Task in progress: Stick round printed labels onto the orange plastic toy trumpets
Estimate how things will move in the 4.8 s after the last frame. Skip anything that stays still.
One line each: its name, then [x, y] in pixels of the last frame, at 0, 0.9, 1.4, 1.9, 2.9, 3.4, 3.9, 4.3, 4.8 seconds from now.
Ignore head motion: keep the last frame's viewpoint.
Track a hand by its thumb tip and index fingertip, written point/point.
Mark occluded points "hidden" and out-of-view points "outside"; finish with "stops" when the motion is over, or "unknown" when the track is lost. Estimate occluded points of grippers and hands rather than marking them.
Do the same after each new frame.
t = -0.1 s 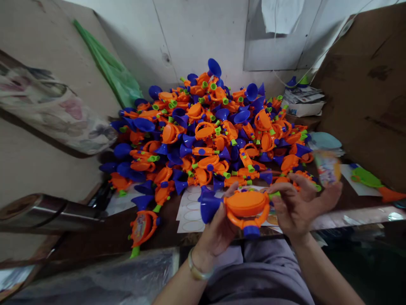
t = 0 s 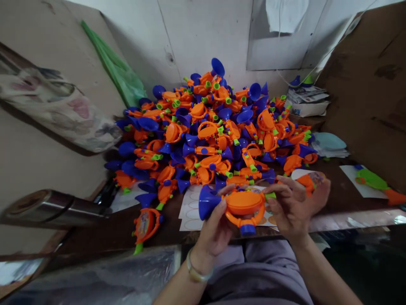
orange toy trumpet with blue bell: [243, 205] [231, 207] [231, 206] [228, 207] [230, 207] [230, 212] [230, 211] [229, 210] [224, 210]
oval colourful printed label: [311, 179] [264, 171] [258, 170] [259, 172] [246, 209] [233, 216] [233, 215] [232, 214] [228, 216]
left hand: [226, 199]/[237, 187] [237, 225]/[228, 203] [232, 219]/[227, 206] [230, 221]/[224, 208] [227, 221]/[219, 200] [233, 234]/[222, 201] [230, 223]/[222, 201] [227, 221]/[220, 204] [222, 223]/[215, 206]
right hand: [272, 195]/[330, 180] [244, 202]/[271, 170] [243, 203]/[269, 172] [240, 201]/[270, 176] [248, 214]/[248, 202] [239, 200]/[244, 204] [239, 201]/[243, 205] [238, 201]/[242, 205] [236, 200]/[235, 200]

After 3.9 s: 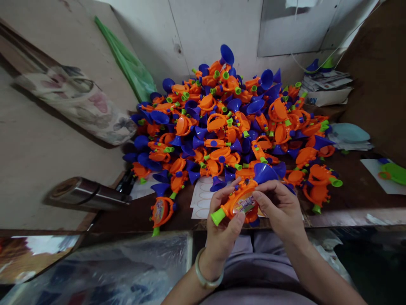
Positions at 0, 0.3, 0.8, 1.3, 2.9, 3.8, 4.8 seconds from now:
orange toy trumpet with blue bell: [241, 201] [240, 199] [235, 199] [150, 215] hidden hidden hidden
mostly used sticker sheet: [202, 201] [202, 201] [202, 201] [202, 201] [221, 210] [225, 237] [217, 235]
oval colourful printed label: [244, 204] [243, 204] [239, 205] [150, 215] hidden hidden hidden
oval colourful printed label: hidden hidden hidden hidden hidden [239, 244] [241, 266]
left hand: [242, 212]/[233, 191] [238, 210]/[231, 194] [234, 212]/[226, 196] [146, 213]/[147, 208] [189, 249]/[189, 263] [212, 201]/[211, 193] [212, 195]/[214, 193]
right hand: [251, 191]/[255, 195] [249, 191]/[253, 195] [247, 191]/[247, 190] [235, 220]/[226, 205] [239, 213]/[234, 197] [247, 237]/[241, 245] [253, 275]/[240, 275]

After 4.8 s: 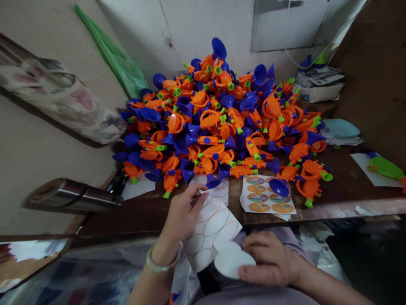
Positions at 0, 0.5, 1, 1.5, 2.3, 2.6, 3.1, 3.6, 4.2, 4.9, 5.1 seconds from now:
orange toy trumpet with blue bell: [287, 175] [287, 175] [304, 164] [265, 189] [230, 196] [229, 197] [227, 197] [227, 196] [225, 196] [234, 196] [234, 195]
mostly used sticker sheet: [211, 232] [204, 221] [207, 197] [198, 192] stops
oval orange printed label: hidden hidden [308, 149] [281, 160] [239, 201] [235, 204] [234, 201] [233, 202] [231, 201] hidden hidden
oval colourful printed label: [233, 261] [298, 170] [339, 141] [319, 141] [267, 156] [262, 157] [259, 158] [260, 160] [262, 147] [246, 191] [238, 198]
left hand: [205, 192]/[207, 190] [214, 201]/[220, 201] [222, 217]/[228, 197] [235, 208]/[229, 183] [234, 216]/[221, 187] [233, 216]/[221, 189] [230, 208]/[219, 188] [226, 209]/[216, 189] [224, 204]/[213, 184] [241, 210]/[228, 182] [241, 210]/[227, 180]
right hand: [245, 269]/[232, 271] [280, 190]/[290, 174] [303, 167]/[337, 143] [293, 181]/[322, 141] [248, 189]/[274, 159] [245, 193]/[272, 158] [243, 192]/[266, 159] [240, 188]/[268, 162] [245, 182]/[271, 151] [253, 198]/[251, 189] [244, 190]/[245, 191]

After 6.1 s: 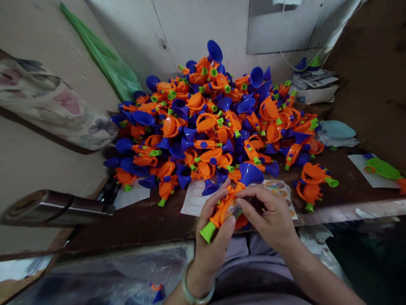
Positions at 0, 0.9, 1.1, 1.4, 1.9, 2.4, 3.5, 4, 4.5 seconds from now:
orange toy trumpet with blue bell: [229, 208] [163, 225] [164, 219] stops
full sheet of oval stickers: [276, 193] [276, 193] [276, 193] [276, 193] [276, 198] [273, 198] [267, 199] [275, 213] [275, 229]
oval colourful printed label: [233, 212] [162, 224] [163, 217] stops
left hand: [232, 216]/[225, 193] [155, 222]/[150, 225] [149, 227]/[136, 229] [222, 222]/[221, 219] [256, 224]/[247, 205] [282, 251]/[278, 249] [240, 208]/[233, 194] [234, 213]/[237, 202] [243, 211]/[245, 209]
right hand: [239, 198]/[236, 200] [270, 216]/[261, 206] [274, 213]/[263, 212] [273, 210]/[272, 216] [267, 206]/[260, 199] [269, 192]/[265, 181] [259, 211]/[254, 200] [271, 206]/[259, 202] [269, 201]/[263, 196]

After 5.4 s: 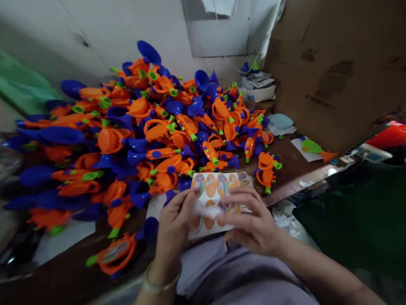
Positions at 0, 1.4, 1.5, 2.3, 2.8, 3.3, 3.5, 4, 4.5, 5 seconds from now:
orange toy trumpet with blue bell: [267, 161] [268, 155] [264, 158] [223, 193] [216, 196] [195, 199] [194, 202] stops
full sheet of oval stickers: [214, 202] [226, 193] [223, 191] hidden hidden [218, 196] stops
oval orange printed label: hidden [281, 141] [277, 142] [245, 145] [217, 147] [216, 183] [207, 206] [195, 210] stops
oval colourful printed label: hidden [294, 125] [288, 127] [237, 146] [236, 130] [239, 134] [228, 147] [222, 151] stops
left hand: [197, 191]/[197, 190] [229, 199]/[233, 190] [227, 195]/[231, 187] [211, 206]/[209, 184] [208, 216]/[212, 196] [186, 212]/[176, 177] [196, 232]/[181, 183] [201, 220]/[186, 187] [200, 213]/[186, 187] [195, 211]/[188, 186]
right hand: [221, 240]/[214, 227] [272, 154]/[292, 133] unknown

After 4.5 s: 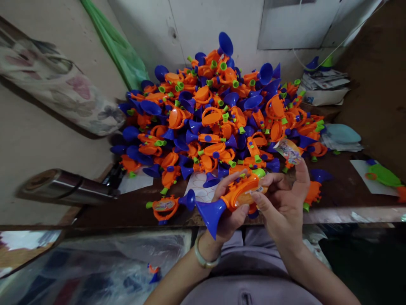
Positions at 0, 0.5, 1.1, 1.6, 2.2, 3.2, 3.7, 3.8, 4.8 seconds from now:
orange toy trumpet with blue bell: [241, 192] [240, 192] [238, 193] [241, 184] [238, 190] [241, 190] [241, 189] [240, 190] [198, 192]
oval orange printed label: [246, 198] [245, 197] [244, 199] [243, 191] hidden hidden hidden hidden hidden
oval colourful printed label: [289, 152] [287, 153] [286, 150] [275, 151] [261, 198] [246, 198] [244, 198] [243, 197] [202, 192]
left hand: [250, 204]/[239, 176] [246, 200]/[238, 176] [241, 204]/[231, 178] [238, 198]/[231, 175] [238, 199]/[226, 176] [242, 201]/[235, 181] [239, 201]/[234, 182] [239, 202]/[232, 183] [192, 193]/[188, 184]
right hand: [252, 190]/[294, 157] [251, 191]/[292, 159] [254, 186]/[294, 160] [260, 176]/[289, 148] [264, 190]/[267, 186] [252, 194]/[264, 192] [252, 193]/[263, 192] [253, 191]/[260, 190] [266, 175]/[283, 160]

